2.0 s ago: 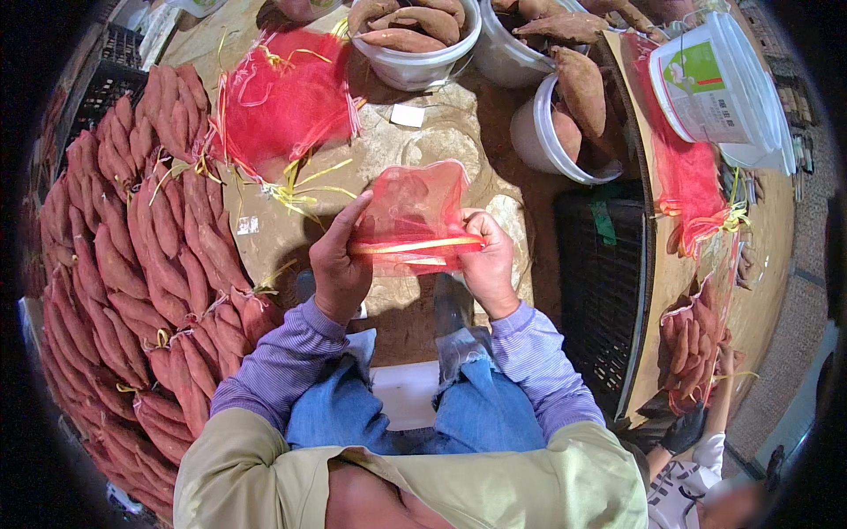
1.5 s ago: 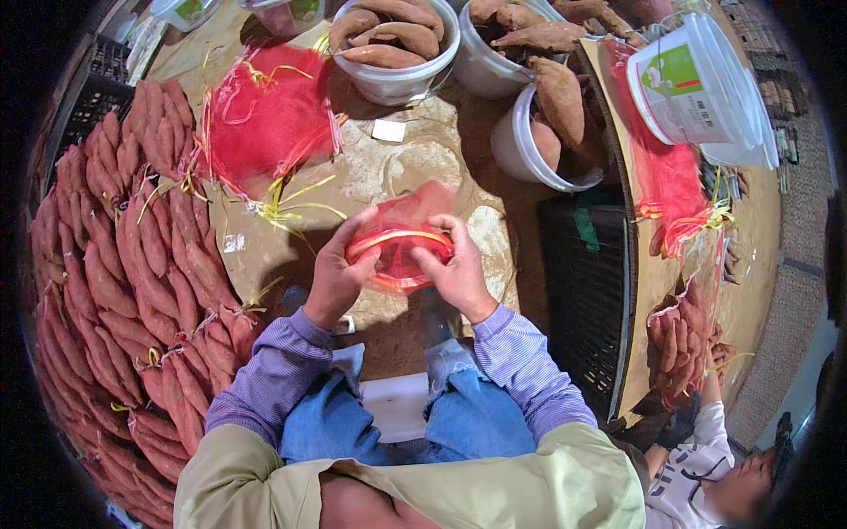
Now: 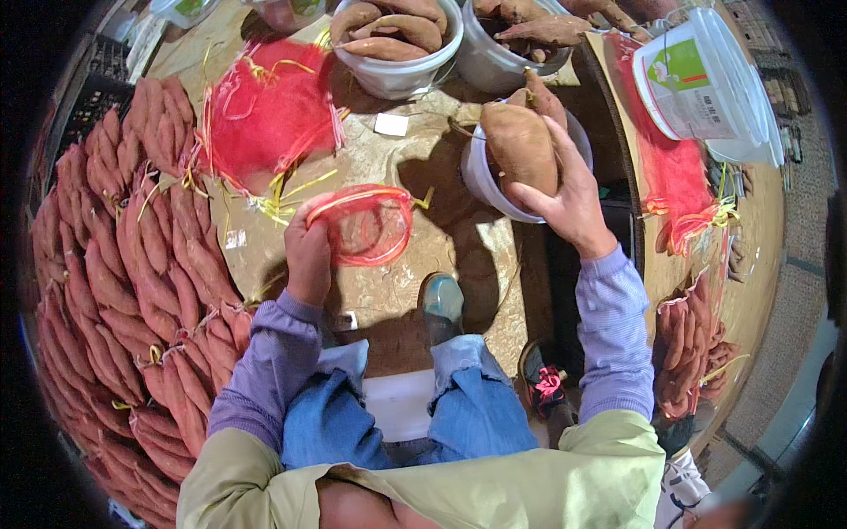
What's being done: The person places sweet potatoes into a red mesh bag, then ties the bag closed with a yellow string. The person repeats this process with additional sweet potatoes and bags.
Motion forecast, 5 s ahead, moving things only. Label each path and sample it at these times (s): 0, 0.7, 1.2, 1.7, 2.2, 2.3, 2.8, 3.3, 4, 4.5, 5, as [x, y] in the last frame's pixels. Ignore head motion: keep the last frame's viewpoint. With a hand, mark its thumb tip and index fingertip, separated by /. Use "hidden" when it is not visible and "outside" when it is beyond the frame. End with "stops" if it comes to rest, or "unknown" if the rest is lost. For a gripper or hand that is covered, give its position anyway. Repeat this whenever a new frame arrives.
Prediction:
red mesh bag with yellow drawstring: [363, 225] [360, 201] [374, 175] [362, 148] [394, 184] [395, 183] [384, 209] [384, 228] [377, 192] [372, 199] [367, 198]
large thick sweet potato: [519, 148] [421, 274] [399, 237] [401, 238] [380, 217] [385, 216] [371, 218] [378, 229] [356, 206] [348, 201] [345, 202]
left hand: [325, 220]/[333, 197] [380, 234]/[380, 201] [395, 244]/[401, 201] [398, 212]/[409, 174] [429, 275]/[443, 246] [404, 264]/[409, 222] [414, 287]/[431, 260] [382, 206]/[363, 173] [417, 229]/[391, 181] [367, 235]/[365, 234] [397, 246]/[394, 235]
right hand: [517, 186]/[547, 118] [433, 226]/[393, 240] [429, 213]/[394, 206] [404, 215]/[404, 176] [379, 221]/[397, 180] [396, 207]/[395, 191] [372, 198]/[362, 183] [357, 236]/[352, 220] [391, 212]/[376, 202] [348, 231]/[368, 193] [359, 223]/[374, 193]

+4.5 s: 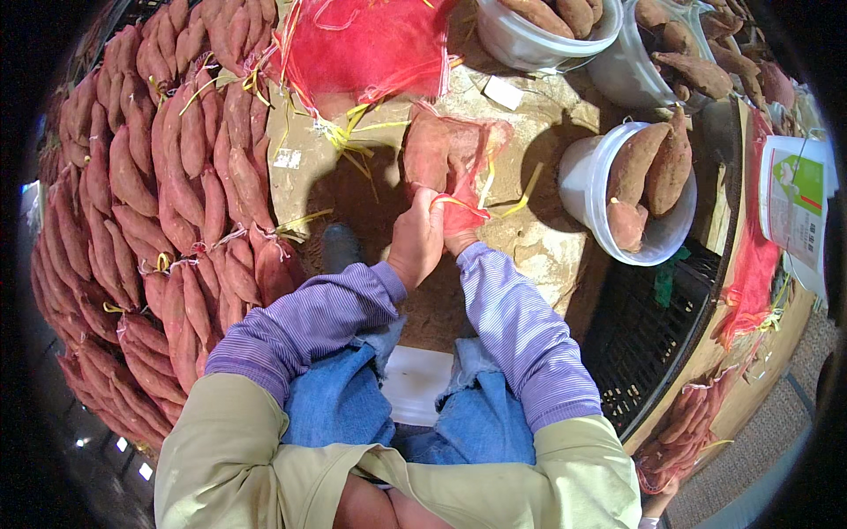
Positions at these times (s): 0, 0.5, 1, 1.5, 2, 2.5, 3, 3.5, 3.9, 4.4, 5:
long pointed sweet potato: [670, 164] [670, 164] [668, 165] [705, 231] [488, 288] [467, 153] [466, 144] [477, 148] [479, 151] [476, 148] [469, 122]
long curved sweet potato: [634, 163] [634, 163] [634, 163] [634, 163] [634, 163] [634, 163] [634, 163] [634, 163] [651, 157] [547, 305] [480, 173]
left hand: [438, 204]/[435, 201] [466, 227]/[466, 213] [463, 215]/[472, 207] [464, 212]/[471, 206] [487, 247]/[498, 228] [513, 277]/[526, 254] [516, 249]/[525, 229] [508, 225]/[515, 214] [505, 224]/[515, 215] [514, 216]/[516, 209] [517, 267]/[526, 243]
right hand: [413, 190]/[448, 156] [430, 186]/[455, 158] [638, 202]/[674, 192] [663, 246]/[709, 213] [489, 260]/[476, 244] [469, 168]/[477, 150] [464, 171]/[491, 145] [600, 219]/[625, 207] [623, 173]/[659, 152] [548, 327]/[544, 289] [476, 199]/[478, 170]

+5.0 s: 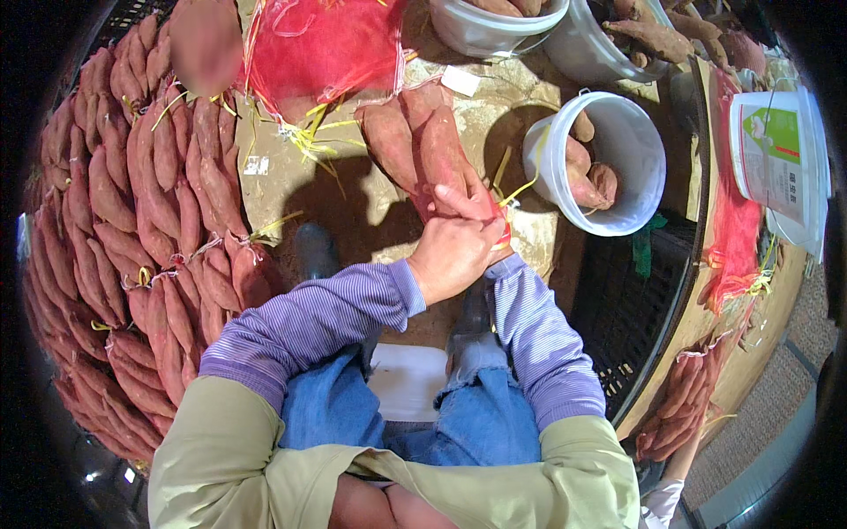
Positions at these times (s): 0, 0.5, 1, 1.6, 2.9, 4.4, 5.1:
red mesh bag with yellow drawstring: [426, 152] [431, 149] [430, 149] [424, 148] [425, 131] [433, 127] [424, 117]
large thick sweet potato: [393, 148] [392, 143] [392, 144] [387, 136] [394, 128] [394, 128] [379, 117]
long pointed sweet potato: [430, 108] [421, 90] [411, 108] [418, 113] [443, 107] [443, 107] [426, 94]
long curved sweet potato: [445, 159] [432, 133] [448, 140] [449, 137] [462, 116] [458, 113] [449, 99]
left hand: [490, 249]/[497, 224] [501, 248]/[507, 222] [507, 230]/[510, 207] [440, 204]/[430, 150] [494, 183]/[500, 159] [472, 182]/[466, 126] [445, 172]/[423, 113]
right hand: [442, 184]/[444, 157] [435, 175]/[456, 132] [453, 163]/[463, 131] [443, 183]/[464, 142] [470, 184]/[473, 166] [463, 168]/[467, 145] [453, 134]/[460, 121]

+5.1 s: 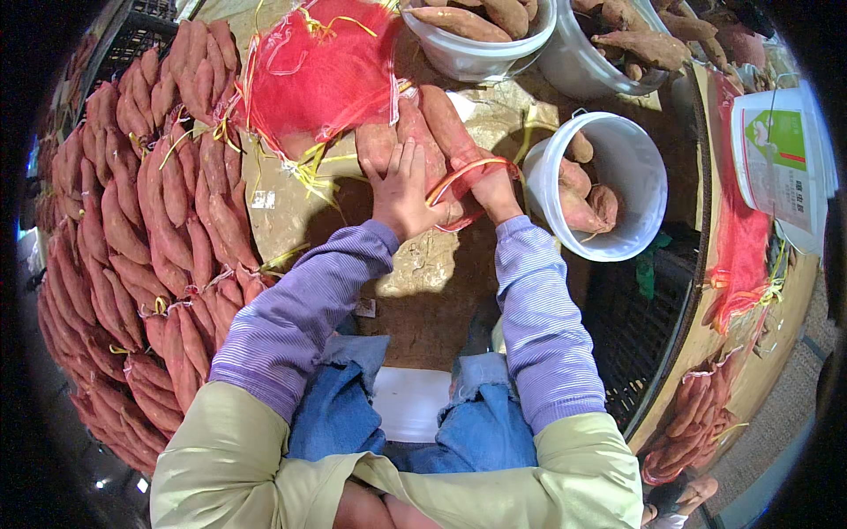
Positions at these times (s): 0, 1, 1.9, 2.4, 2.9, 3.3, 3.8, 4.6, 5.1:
red mesh bag with yellow drawstring: [423, 148] [431, 170] [438, 173] [434, 172] [429, 176] [427, 174] [436, 160] stops
large thick sweet potato: [377, 153] [397, 170] stops
long pointed sweet potato: [417, 132] [448, 193] stops
long curved sweet potato: [447, 128] [466, 157] stops
short plump sweet potato: [580, 212] [580, 212] [623, 203] [472, 260] [439, 200] [422, 165] [419, 130] [418, 138] [418, 138]
oblong sweet potato: [573, 179] [573, 179] [573, 179] [573, 179] [573, 179] [573, 179] [573, 179] [572, 168] [571, 292]
left hand: [447, 203]/[422, 145] [455, 243]/[463, 226] [442, 236]/[445, 223] [461, 244]/[467, 227] [461, 267]/[472, 247] [468, 275]/[479, 253] [468, 259]/[476, 236] [460, 239]/[465, 219] [460, 231]/[466, 213]
right hand: [453, 164]/[460, 149] [466, 217]/[492, 188] [641, 220]/[622, 223] [493, 266]/[477, 275] [446, 221]/[447, 207] [433, 184]/[439, 169] [423, 150]/[440, 127] [576, 184]/[584, 173] [628, 330]/[623, 313]

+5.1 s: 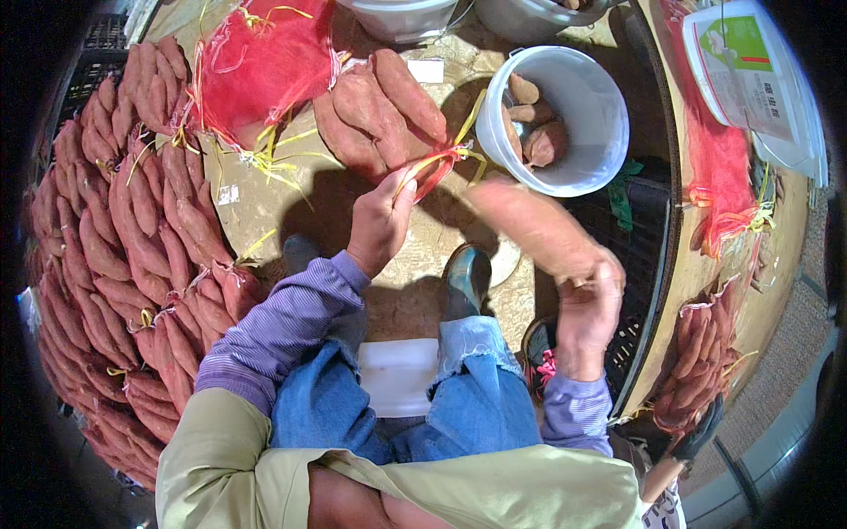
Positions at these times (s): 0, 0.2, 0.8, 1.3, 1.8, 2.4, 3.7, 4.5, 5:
oblong sweet potato: [536, 227] [475, 225] [413, 136] [419, 125] [408, 110] [403, 117] [405, 128] stops
slender tapered sweet potato: hidden hidden hidden hidden hidden hidden hidden [600, 170] [416, 226]
left hand: [412, 184]/[416, 166] [419, 190]/[421, 171] [438, 199]/[447, 173] [437, 197]/[448, 170] [436, 192]/[439, 167] [433, 201]/[439, 178] [421, 204]/[410, 194] [402, 232]/[390, 224] [403, 242]/[396, 234]
right hand: [607, 262]/[599, 245] [537, 252]/[528, 244] [468, 176]/[451, 170] [472, 168]/[454, 159] [448, 149]/[440, 139] [434, 153]/[439, 147] [485, 204]/[495, 192] [611, 152]/[573, 138] [411, 221]/[414, 211]

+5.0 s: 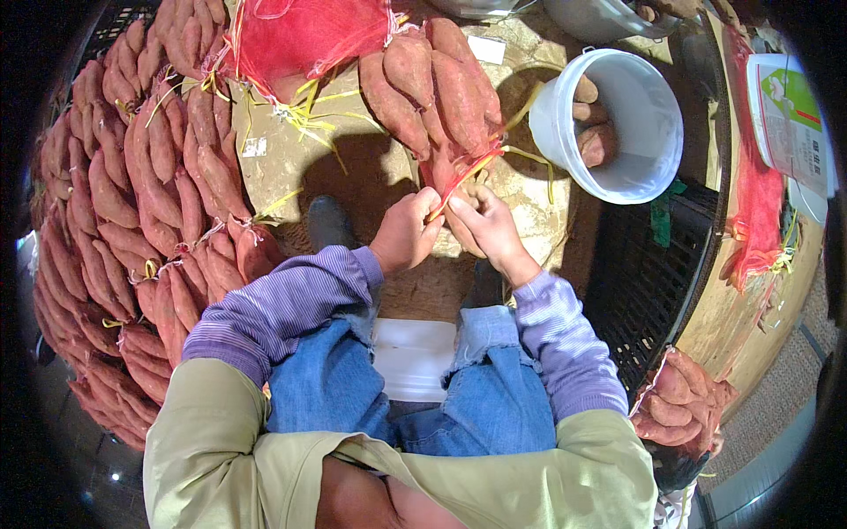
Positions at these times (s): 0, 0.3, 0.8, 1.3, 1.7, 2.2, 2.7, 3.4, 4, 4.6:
slender tapered sweet potato: [454, 205] [453, 184] [487, 247] [480, 219] [429, 148] [436, 137] stops
round sweet potato with thin root: [597, 144] [597, 144] [597, 144] [597, 144] [597, 144] [597, 144] [587, 147] [527, 246] [472, 215] [432, 176]
left hand: [439, 220]/[432, 211] [432, 222]/[423, 211] [422, 191]/[412, 190] [442, 202]/[437, 202] [435, 218]/[430, 220] [433, 217]/[424, 221] [435, 214]/[421, 221] [440, 181]/[427, 168] [445, 193]/[439, 188] [444, 239]/[441, 235]
right hand: [451, 200]/[453, 190] [456, 218]/[462, 179] [503, 264]/[497, 236] [502, 238]/[489, 217] [429, 181]/[450, 152] [483, 187]/[494, 168] [593, 145]/[582, 133] [569, 225]/[530, 210] [492, 203]/[475, 190] [440, 196]/[455, 156]

